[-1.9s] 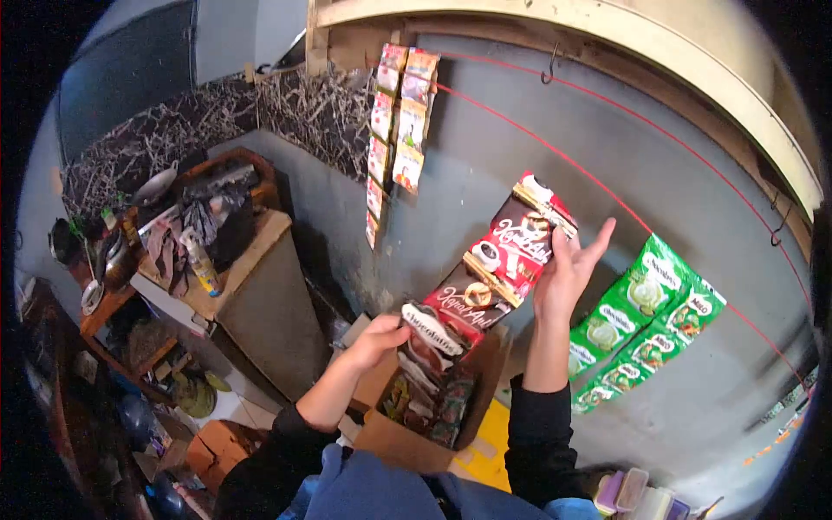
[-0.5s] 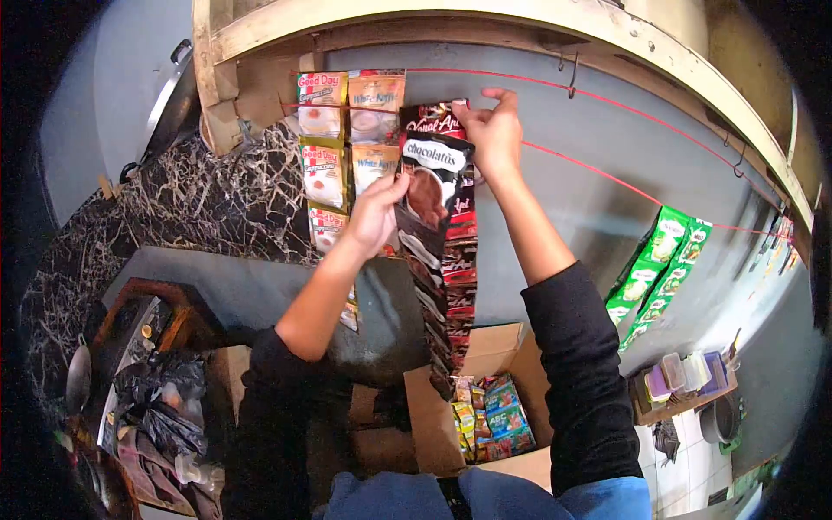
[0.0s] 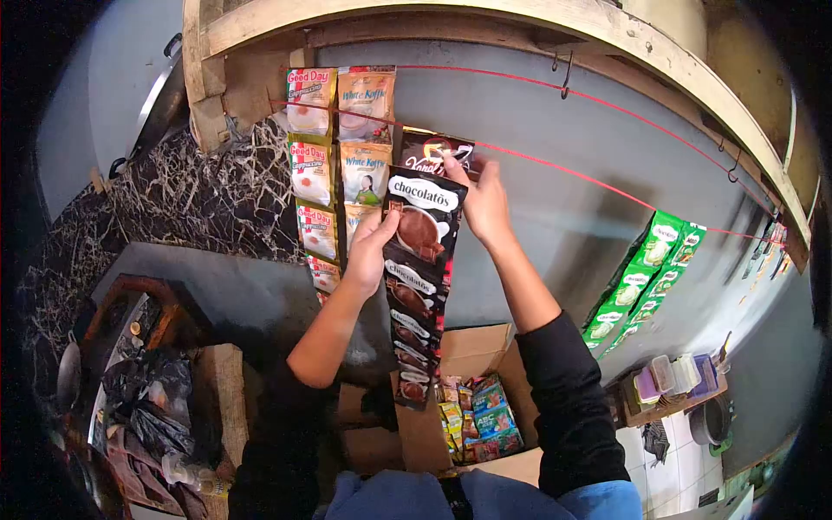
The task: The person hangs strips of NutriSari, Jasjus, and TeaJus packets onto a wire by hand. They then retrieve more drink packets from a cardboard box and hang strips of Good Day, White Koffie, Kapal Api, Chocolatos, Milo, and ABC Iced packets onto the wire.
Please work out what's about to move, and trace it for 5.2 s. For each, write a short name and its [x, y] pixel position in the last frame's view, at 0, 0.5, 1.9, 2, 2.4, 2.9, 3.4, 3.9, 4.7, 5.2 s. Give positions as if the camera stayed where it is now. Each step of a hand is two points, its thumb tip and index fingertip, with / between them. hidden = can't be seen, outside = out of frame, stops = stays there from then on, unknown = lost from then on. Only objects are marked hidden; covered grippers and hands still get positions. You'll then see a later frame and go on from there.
red and black Kapal Api packet strip: [445, 175] [389, 183] [462, 222] stops
black Chocolatos packet strip: [413, 279] [377, 305] [368, 323] [430, 337] [569, 326] [589, 221] [600, 202] [630, 214] [567, 201] [552, 202]
left hand: [393, 210]/[414, 212] [349, 235]/[370, 237] [335, 241]/[332, 210] [429, 245]/[420, 210] [608, 258]/[578, 219] [705, 241]/[687, 210] [643, 90]/[649, 88] [640, 93]/[640, 92] [637, 100]/[632, 98] [589, 120]/[583, 116]
right hand: [450, 160]/[470, 162] [393, 150]/[393, 146] [433, 231]/[425, 204] [506, 273]/[492, 236] [642, 242]/[636, 217] [658, 103]/[650, 109] [675, 184]/[650, 175] [684, 279]/[686, 267] [666, 154]/[654, 148] [620, 131]/[617, 127]

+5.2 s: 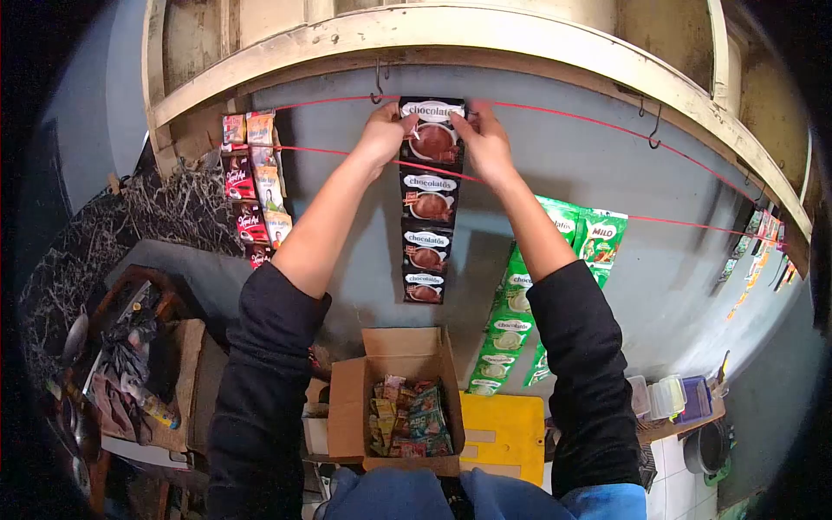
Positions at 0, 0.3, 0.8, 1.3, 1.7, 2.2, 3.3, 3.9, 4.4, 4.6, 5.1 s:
black Chocolatos packet strip: [429, 201] [417, 211] stops
green and blue ABC Iced packet strip: [426, 416] [426, 416] [426, 416] [421, 420] [426, 420] [409, 418] [392, 424] [398, 413] [393, 421] [376, 433] [295, 400]
gold ABC Kopi Susu packet strip: hidden hidden hidden hidden hidden hidden hidden [453, 398] [451, 420] [450, 406] [398, 384]
left hand: [418, 115]/[419, 113] [401, 125]/[384, 123] [363, 313]/[347, 299] [404, 439]/[402, 433] [417, 433]/[415, 431] [379, 411]/[388, 417] [360, 421]/[375, 424] [359, 392]/[391, 395] [323, 402]/[367, 390] [312, 407]/[352, 395] [227, 354]/[256, 342]
right hand: [456, 116]/[462, 114] [439, 116]/[449, 118] [425, 316]/[426, 304] [432, 422]/[436, 421] [438, 414]/[442, 412] [436, 416]/[439, 417] [430, 415]/[433, 416] [457, 393]/[449, 383] [459, 403]/[447, 396] [466, 400]/[441, 378] [431, 343]/[408, 340]

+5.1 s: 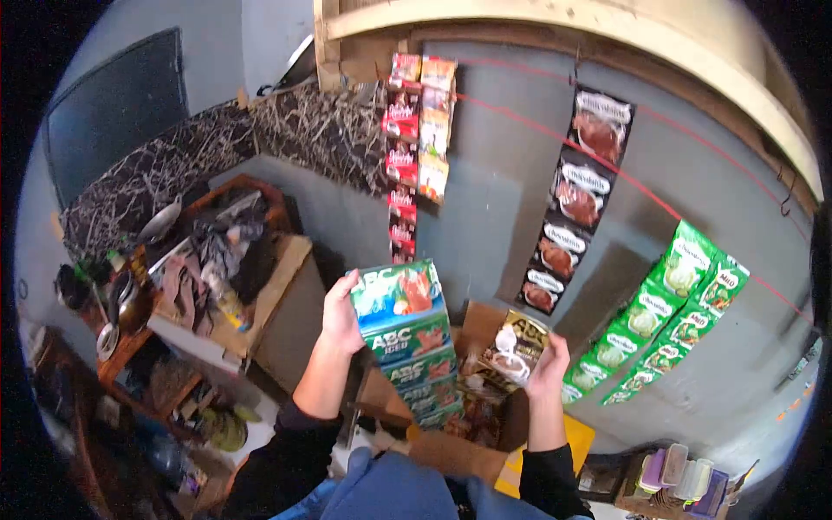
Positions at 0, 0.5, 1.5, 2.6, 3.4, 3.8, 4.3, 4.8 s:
green and blue ABC Iced packet strip: [410, 341] [355, 245] [363, 228] [441, 213] [440, 170] [440, 174] [439, 184] [440, 190]
gold ABC Kopi Susu packet strip: [504, 361] [441, 236] [472, 157] [473, 153] [491, 98] [524, 90] [523, 113] [517, 96]
left hand: [355, 271]/[390, 270] [381, 206]/[402, 209] [417, 132]/[437, 137] [440, 102]/[447, 104] [442, 93]/[446, 93] [446, 95]/[454, 99] [447, 112]/[457, 117] [444, 123]/[456, 127]
right hand: [552, 331]/[530, 322] [444, 196]/[450, 173] [521, 53]/[527, 47] [523, 89]/[536, 100] [518, 112]/[520, 104] [552, 101]/[555, 91] [519, 115]/[549, 95] [517, 104]/[538, 96]

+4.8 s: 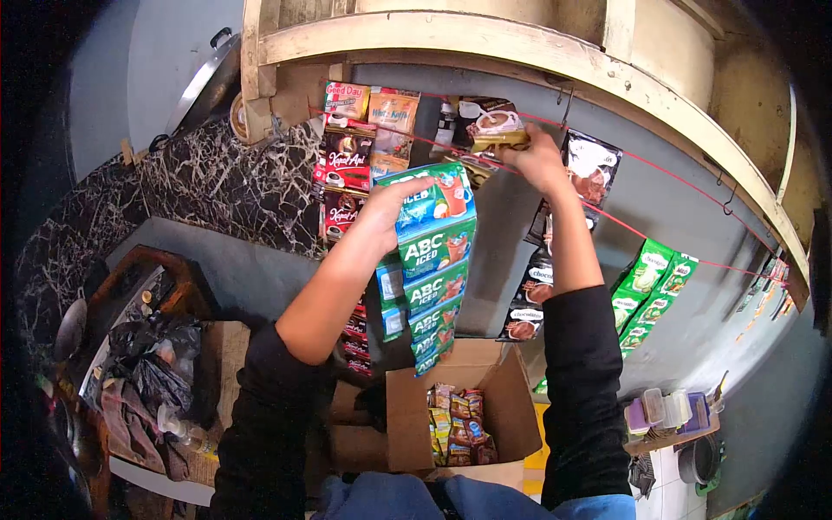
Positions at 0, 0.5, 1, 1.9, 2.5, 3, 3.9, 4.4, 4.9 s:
green and blue ABC Iced packet strip: [435, 260] [418, 278] [393, 283] [414, 341] [637, 449] [686, 394] [692, 306] [675, 314] [684, 316]
gold ABC Kopi Susu packet strip: [484, 133] [475, 154] [442, 151] [439, 200] stops
left hand: [431, 180]/[438, 180] [419, 194]/[423, 189] [392, 197]/[398, 191] [375, 273]/[397, 262] [628, 502]/[649, 460] [659, 438]/[655, 428] [717, 245]/[713, 241] [701, 256]/[694, 251] [694, 270]/[693, 262]
right hand: [500, 148]/[516, 136] [477, 118]/[501, 118] [463, 115]/[468, 122] [471, 331]/[467, 285] [679, 398]/[693, 376] [732, 347]/[739, 338] [737, 260]/[726, 264] [714, 278]/[710, 282] [715, 279]/[712, 278]

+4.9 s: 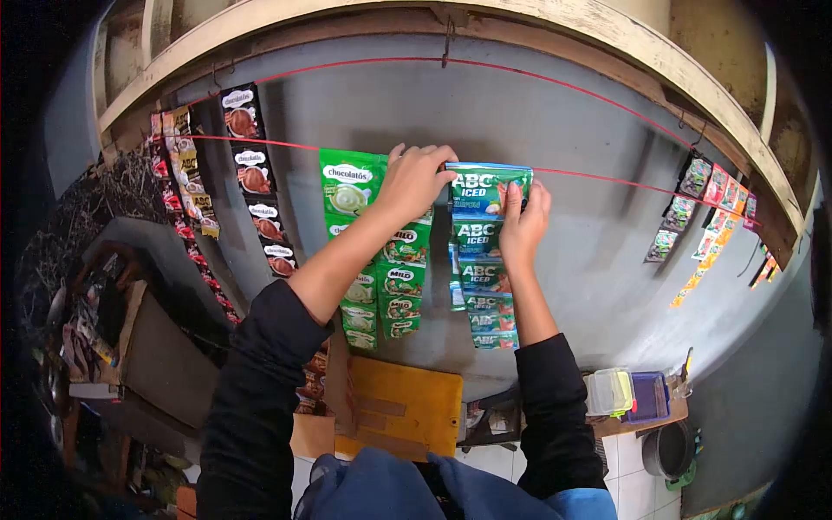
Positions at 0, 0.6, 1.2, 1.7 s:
green and blue ABC Iced packet strip: [484, 253] [469, 266] [476, 273] [476, 273]
left hand: [449, 175]/[446, 164] [413, 306]/[414, 279] [273, 394]/[271, 383] [305, 398]/[299, 387]
right hand: [516, 185]/[523, 187] [467, 290]/[493, 270] [302, 374]/[300, 366] [334, 386]/[347, 385]

